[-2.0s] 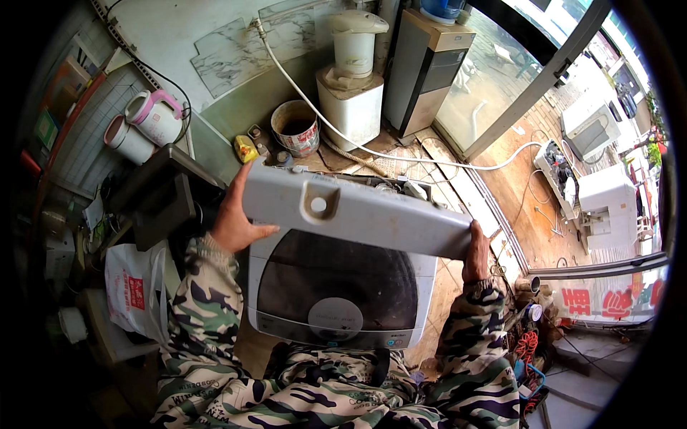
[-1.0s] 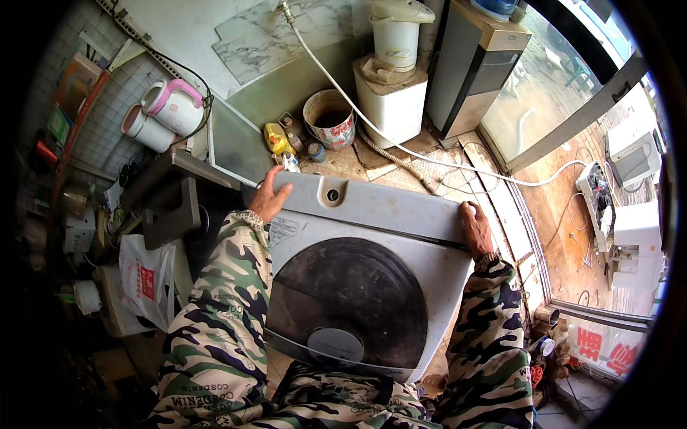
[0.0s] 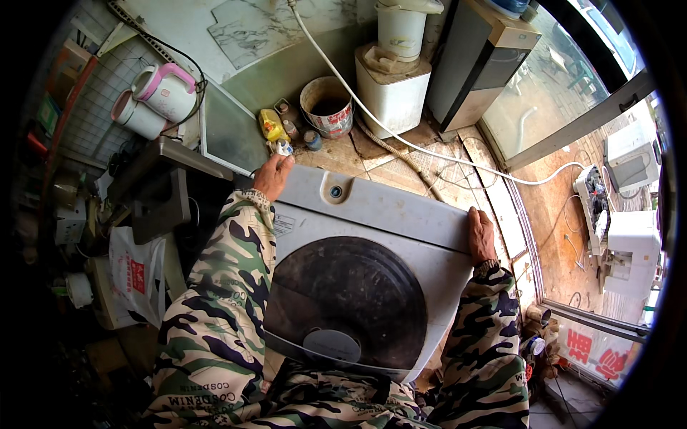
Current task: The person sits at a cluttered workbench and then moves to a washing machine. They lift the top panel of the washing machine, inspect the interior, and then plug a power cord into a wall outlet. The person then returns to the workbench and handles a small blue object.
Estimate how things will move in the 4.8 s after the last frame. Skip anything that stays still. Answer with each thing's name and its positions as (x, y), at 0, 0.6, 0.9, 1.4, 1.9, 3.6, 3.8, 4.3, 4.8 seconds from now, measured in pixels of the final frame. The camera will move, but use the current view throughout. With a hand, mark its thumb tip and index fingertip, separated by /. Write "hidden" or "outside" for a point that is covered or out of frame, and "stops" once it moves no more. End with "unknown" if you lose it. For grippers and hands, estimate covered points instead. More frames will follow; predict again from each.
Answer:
long gray washing machine cover panel: (376, 206) (380, 210) (380, 210) (373, 208) (379, 210) (403, 225) stops
left hand: (291, 158)/(286, 162) (286, 160)/(282, 163) (285, 160)/(284, 163) (288, 161)/(288, 163) (309, 161)/(305, 144) (311, 198)/(316, 176) (310, 201)/(321, 176) (316, 201)/(321, 179) (327, 195)/(314, 181)
right hand: (472, 209)/(470, 214) (470, 210)/(467, 214) (469, 207)/(473, 209) (442, 203)/(462, 188) (440, 205)/(454, 199) (458, 254)/(469, 218) (459, 252)/(464, 216) (463, 249)/(461, 217) (463, 247)/(458, 224)

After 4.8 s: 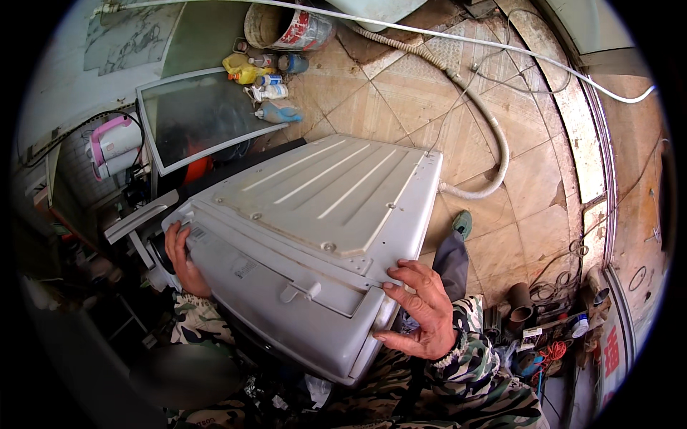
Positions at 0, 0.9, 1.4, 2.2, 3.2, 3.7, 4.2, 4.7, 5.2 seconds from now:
long gray washing machine cover panel: (268, 300) (266, 298) (266, 305) (269, 296) (257, 283) (252, 291) (248, 288) (255, 291) (264, 298)
left hand: (193, 252)/(187, 229) (185, 267)/(181, 234) (186, 268)/(180, 235) (191, 257)/(188, 227) (193, 255)/(191, 228) (193, 258)/(193, 233) (194, 260)/(190, 233) stops
right hand: (376, 334)/(386, 287) (353, 357)/(387, 300) (338, 370)/(341, 357) (278, 286)/(295, 206) (253, 344)/(240, 302) (263, 338)/(264, 317) (260, 347)/(262, 327) (263, 358)/(258, 328) (255, 355)/(253, 323)

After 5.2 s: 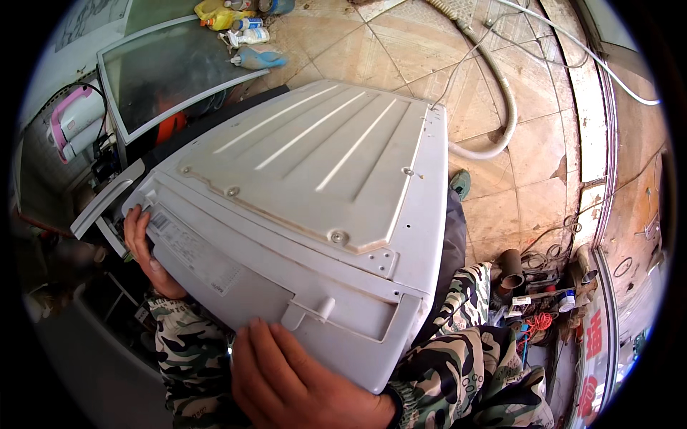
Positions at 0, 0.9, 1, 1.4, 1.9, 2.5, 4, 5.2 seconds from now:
long gray washing machine cover panel: (249, 302) (258, 291) (263, 303) (259, 305) (248, 308) (231, 306) (203, 258) (190, 244)
left hand: (155, 260)/(144, 212) (156, 229)/(155, 203) (152, 229)/(157, 204) (148, 235)/(161, 210) (147, 241)/(163, 219) (151, 240)/(167, 221) (198, 288)/(167, 276) (373, 330)/(377, 327)
right hand: (253, 390)/(243, 356) (347, 360)/(372, 342) (363, 368)/(386, 334) (401, 357)/(409, 321) (421, 329)/(406, 295) (419, 342)/(404, 303) (513, 284)/(521, 261) (322, 334)/(320, 326)

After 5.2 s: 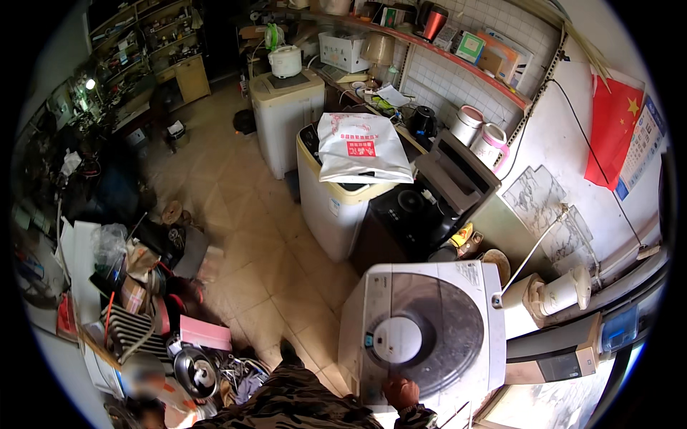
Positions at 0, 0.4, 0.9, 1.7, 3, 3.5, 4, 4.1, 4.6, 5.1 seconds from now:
white plastic bag with red print: (362, 148) (362, 148) (362, 148) (365, 151) (364, 106) (375, 79) (397, 102) stops
left hand: (242, 390)/(241, 390) (234, 323)/(233, 325) (271, 236)/(269, 236) (336, 136)/(337, 116) (322, 93)/(325, 90) (345, 66)/(348, 65) (373, 112)/(367, 104) (376, 119)/(372, 115) (381, 126)/(377, 124) (382, 124)/(381, 122)
right hand: (383, 381)/(389, 377) (375, 378)/(391, 377) (349, 259)/(358, 265) (347, 203)/(351, 211) (368, 204)/(373, 209) (365, 208)/(369, 216) (368, 197)/(371, 203) (380, 174)/(383, 178) (463, 146)/(463, 149) (451, 154)/(454, 164)

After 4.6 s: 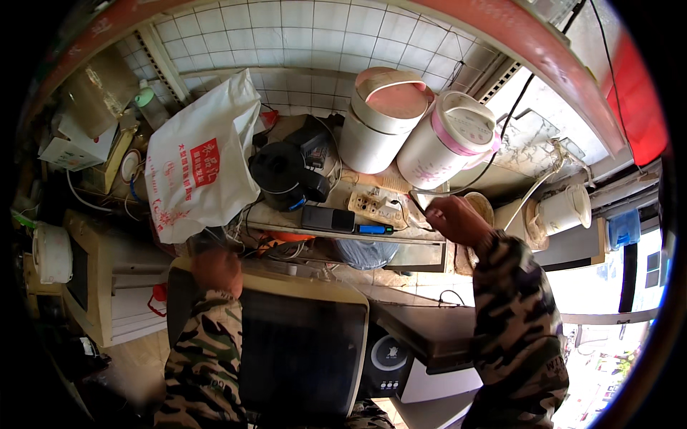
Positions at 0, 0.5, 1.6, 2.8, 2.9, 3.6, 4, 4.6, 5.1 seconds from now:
left hand: (231, 256)/(224, 263) (232, 262)/(227, 262) (233, 261)/(228, 263) (233, 260)/(228, 263) (232, 260)/(228, 263) (248, 270)/(248, 264) (305, 323)/(325, 332) (277, 270)/(272, 278) (275, 272)/(271, 278)
right hand: (429, 216)/(430, 216) (381, 188)/(394, 197) (384, 192)/(380, 191) (385, 193)/(384, 189) (387, 191)/(386, 187) (352, 314)/(351, 309) (345, 362)/(339, 355) (426, 219)/(428, 219) (398, 244)/(401, 241)

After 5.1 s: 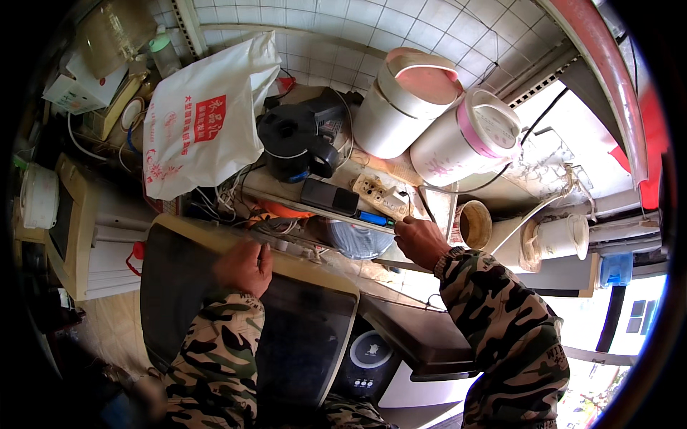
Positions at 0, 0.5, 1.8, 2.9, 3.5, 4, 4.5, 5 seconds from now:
short black charging cable: (409, 205) (411, 199) (419, 195) (411, 216) (416, 217) stops
left hand: (263, 245)/(258, 252) (264, 247)/(256, 254) (282, 251)/(273, 245) (369, 230)/(366, 220) stops
right hand: (399, 237)/(402, 234) (394, 226)/(395, 222) (406, 222)/(406, 226) (411, 189)/(414, 190) (409, 189)/(415, 186) (408, 192)/(409, 184) (406, 190)/(408, 186) (409, 187)/(411, 185)

